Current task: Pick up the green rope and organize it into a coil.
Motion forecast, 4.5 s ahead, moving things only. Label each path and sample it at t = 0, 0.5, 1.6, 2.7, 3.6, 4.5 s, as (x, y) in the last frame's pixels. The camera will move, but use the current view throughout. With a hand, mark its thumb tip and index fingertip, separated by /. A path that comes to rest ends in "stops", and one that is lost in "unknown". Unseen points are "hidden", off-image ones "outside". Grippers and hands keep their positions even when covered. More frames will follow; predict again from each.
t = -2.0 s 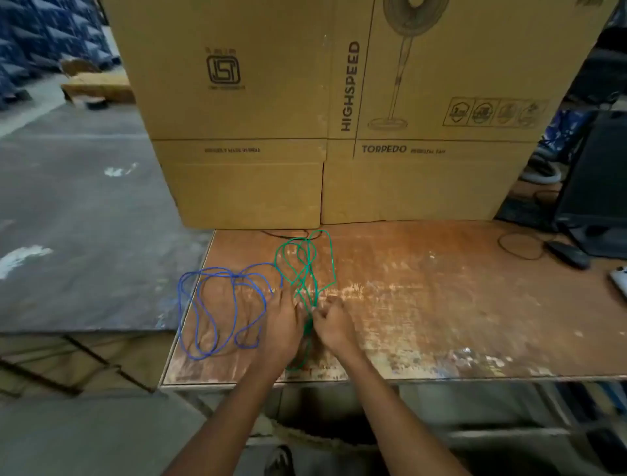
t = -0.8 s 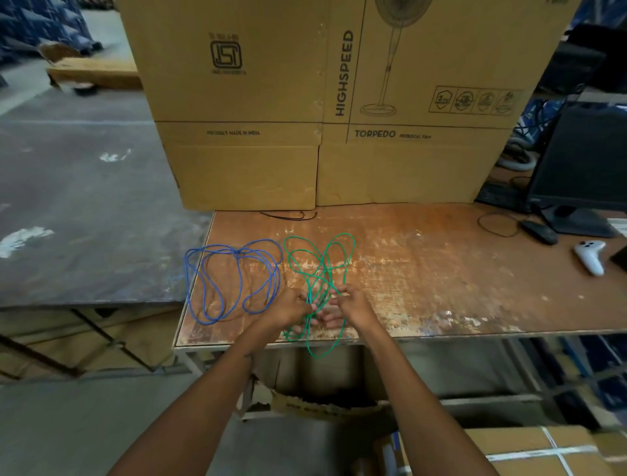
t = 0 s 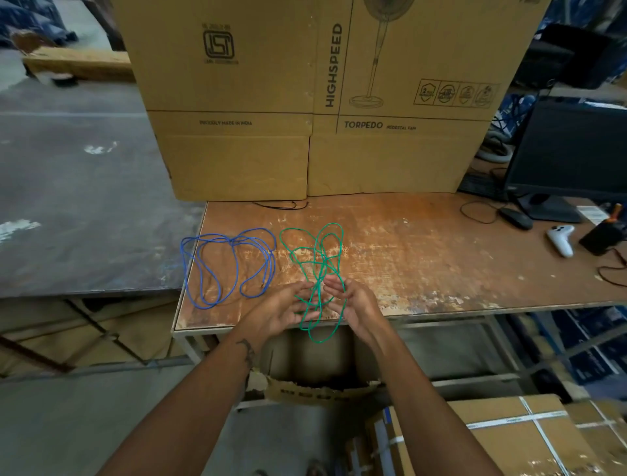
green rope: (318, 277) (317, 273) (294, 280) (326, 301) (341, 267) (371, 203)
left hand: (309, 282)/(317, 288) (312, 286)/(307, 280) (270, 292)/(271, 304) (344, 286)/(334, 245) (341, 224)/(341, 224) (352, 170)/(371, 179)
right hand: (340, 297)/(326, 283) (343, 282)/(326, 280) (309, 298)/(308, 294) (359, 175)/(349, 186) (339, 207)/(320, 214) (365, 160)/(356, 167)

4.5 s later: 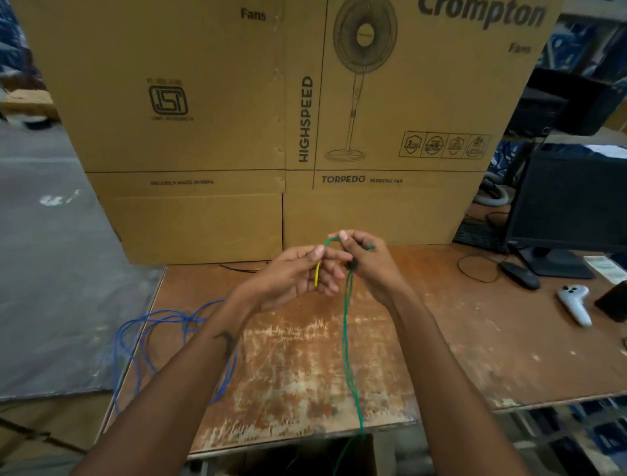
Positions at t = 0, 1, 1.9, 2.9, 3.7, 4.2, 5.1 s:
green rope: (349, 290) (328, 277) (309, 262) (325, 261) (335, 248) (328, 260) (323, 243)
left hand: (324, 251)/(347, 261) (296, 202)/(316, 198) (284, 192)/(301, 189) (315, 218)/(326, 235) (329, 245)/(345, 264) (313, 231)/(334, 245) (323, 243)/(333, 260)
right hand: (341, 234)/(330, 240) (322, 246)/(317, 242) (313, 305)/(302, 293) (321, 246)/(308, 240) (342, 232)/(343, 226) (331, 262)/(326, 257) (356, 218)/(346, 223)

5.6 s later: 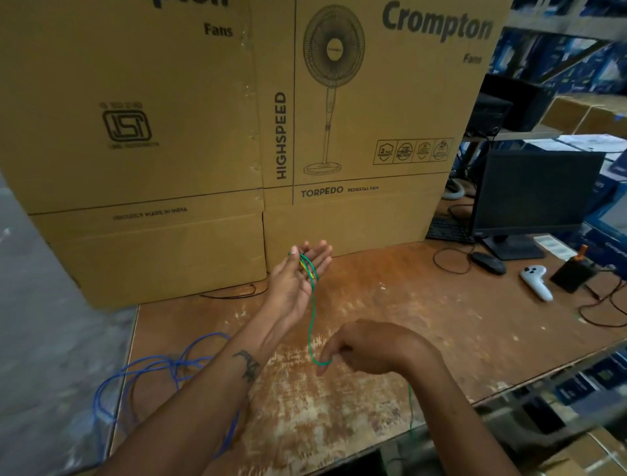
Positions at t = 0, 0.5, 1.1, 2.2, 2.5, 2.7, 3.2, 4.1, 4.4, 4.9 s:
green rope: (312, 283) (337, 282) (324, 286) (341, 290) (341, 274) (355, 284) (352, 265) (369, 288) (347, 286) (355, 282)
left hand: (297, 247)/(312, 248) (333, 274)/(352, 291) (314, 248)/(337, 254) (340, 258)/(360, 262) (344, 274)/(348, 285) (352, 280)/(369, 293) (353, 244)/(375, 251) (365, 271)/(388, 297) (351, 259)/(368, 266) (361, 284)/(370, 295)
right hand: (339, 346)/(318, 362) (359, 249)/(358, 251) (333, 357)/(318, 327) (340, 338)/(330, 323) (364, 320)/(355, 323) (389, 269)/(386, 279) (349, 318)/(333, 310) (368, 293)/(355, 290) (343, 340)/(333, 338) (347, 345)/(346, 336)

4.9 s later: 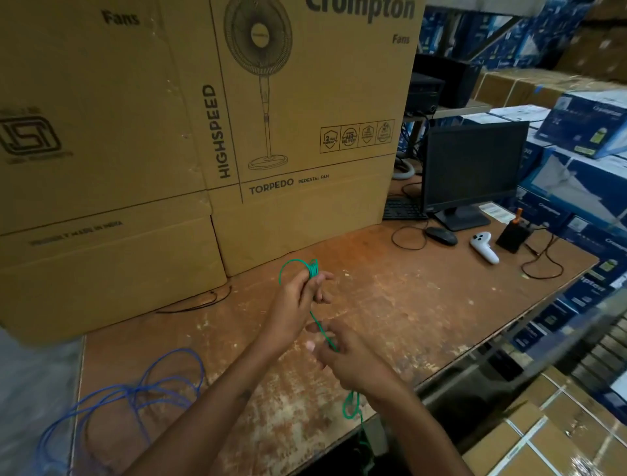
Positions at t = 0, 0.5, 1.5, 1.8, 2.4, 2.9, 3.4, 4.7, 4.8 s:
green rope: (312, 275) (306, 293) (289, 295) (292, 273) (276, 280) (280, 285) (269, 296) (247, 289) (245, 291)
left hand: (318, 275)/(327, 286) (304, 290)/(318, 299) (282, 287)/(287, 306) (270, 260)/(284, 271) (271, 265)/(285, 270) (282, 282)/(293, 291) (271, 297)/(282, 309) (236, 263)/(248, 258) (236, 268)/(246, 262)
right hand: (310, 339)/(308, 330) (344, 301)/(338, 305) (327, 284)/(324, 280) (303, 300)/(300, 300) (323, 278)/(314, 284) (315, 269)/(326, 270) (327, 250)/(323, 262) (291, 323)/(287, 323) (290, 320)/(285, 322)

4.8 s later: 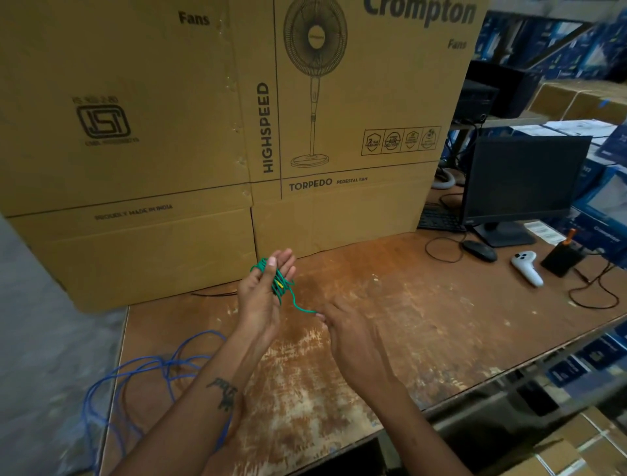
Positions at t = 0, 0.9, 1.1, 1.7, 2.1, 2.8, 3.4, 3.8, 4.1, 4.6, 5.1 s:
green rope: (279, 282) (264, 250) (277, 258) (315, 285) (287, 250) (320, 282) (302, 267) (320, 286) (299, 259) (309, 290) (305, 256)
left hand: (273, 260)/(282, 255) (270, 246)/(280, 243) (286, 262)/(291, 266) (308, 274)/(324, 294) (288, 250)/(306, 250) (315, 274)/(334, 293) (307, 274)/(314, 287) (313, 275)/(334, 297) (295, 258)/(315, 265) (305, 285)/(319, 308) (302, 255)/(324, 265)
right hand: (320, 315)/(315, 317) (310, 304)/(300, 316) (298, 317)/(291, 318) (331, 254)/(326, 253) (298, 353)/(289, 324) (326, 251)/(320, 250) (319, 311)/(311, 309) (326, 249)/(324, 251) (305, 320)/(291, 311) (338, 262)/(336, 273) (303, 312)/(295, 323)

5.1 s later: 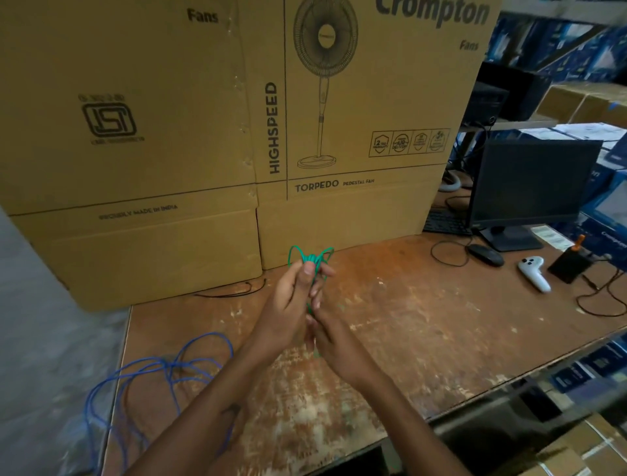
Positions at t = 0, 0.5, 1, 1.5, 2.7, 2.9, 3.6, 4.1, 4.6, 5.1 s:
green rope: (312, 261) (314, 277) (349, 284) (317, 264) (304, 261) (311, 283) (323, 274) (320, 298) (322, 283) (325, 304)
left hand: (310, 260)/(332, 271) (314, 279)/(329, 291) (348, 282)/(363, 302) (316, 266)/(336, 271) (310, 262)/(326, 269) (319, 288)/(326, 293) (326, 278)/(343, 290) (316, 300)/(332, 313) (317, 277)/(332, 300) (323, 299)/(334, 328)
right hand: (309, 317)/(301, 329) (340, 319)/(328, 334) (337, 301)/(328, 308) (317, 353)/(310, 359) (318, 369)/(303, 367) (349, 352)/(341, 364) (328, 325)/(312, 314) (348, 306)/(340, 314) (326, 328)/(310, 323) (338, 300)/(337, 306)

